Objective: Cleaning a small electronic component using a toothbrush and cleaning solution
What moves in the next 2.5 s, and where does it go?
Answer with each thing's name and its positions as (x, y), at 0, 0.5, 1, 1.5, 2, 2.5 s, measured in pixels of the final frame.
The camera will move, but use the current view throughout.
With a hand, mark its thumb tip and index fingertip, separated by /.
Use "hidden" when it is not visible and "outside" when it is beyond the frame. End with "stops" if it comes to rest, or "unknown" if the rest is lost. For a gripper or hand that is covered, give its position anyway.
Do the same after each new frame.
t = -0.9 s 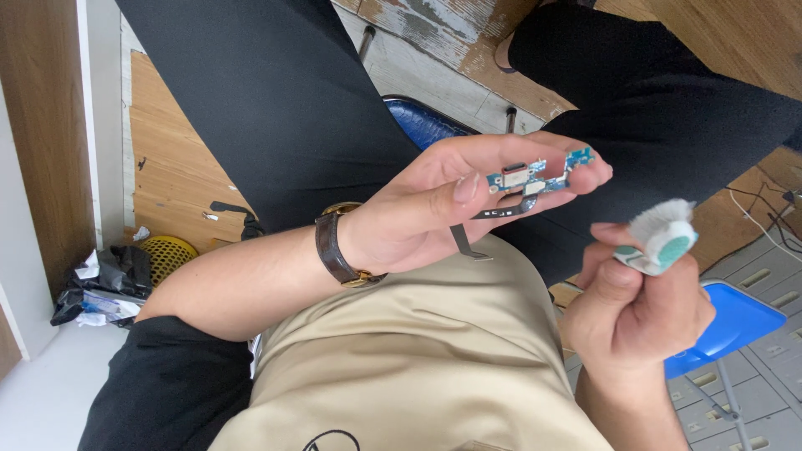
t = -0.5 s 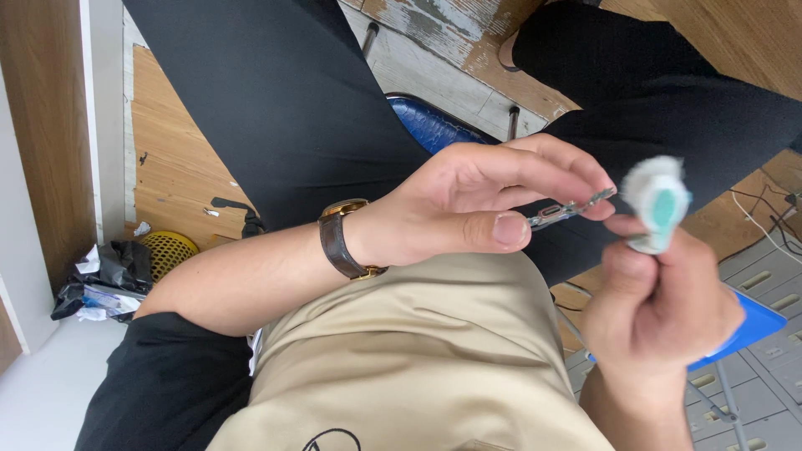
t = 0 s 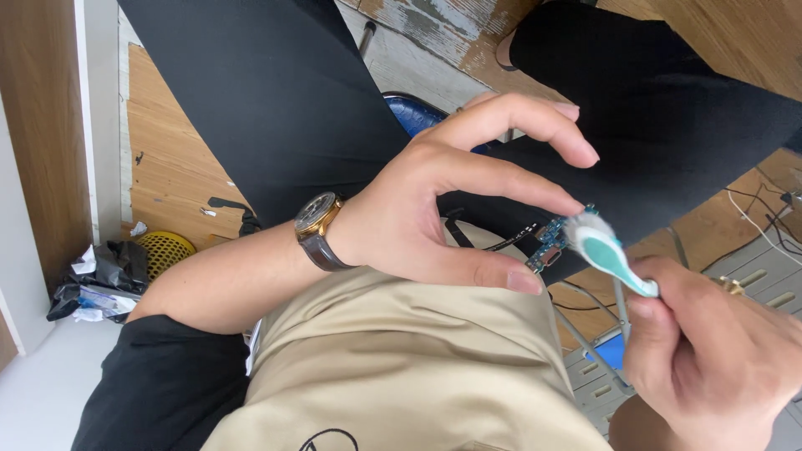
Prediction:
small blue circuit board with flex cable: (558, 236) (557, 241) (559, 246) (559, 243) (565, 293) (575, 332)
white and teal toothbrush: (623, 269) (610, 302) (597, 301) (606, 296) (750, 292) (677, 172)
left hand: (540, 284)/(573, 218) (542, 299)/(577, 227) (534, 301)/(582, 238) (531, 295)/(584, 231) (577, 313)/(542, 273) (540, 373)/(589, 313)
right hand: (656, 291)/(642, 268) (656, 309)/(632, 277) (646, 313)/(624, 272) (650, 302)/(643, 274) (753, 299)/(701, 275) (657, 190)/(681, 157)

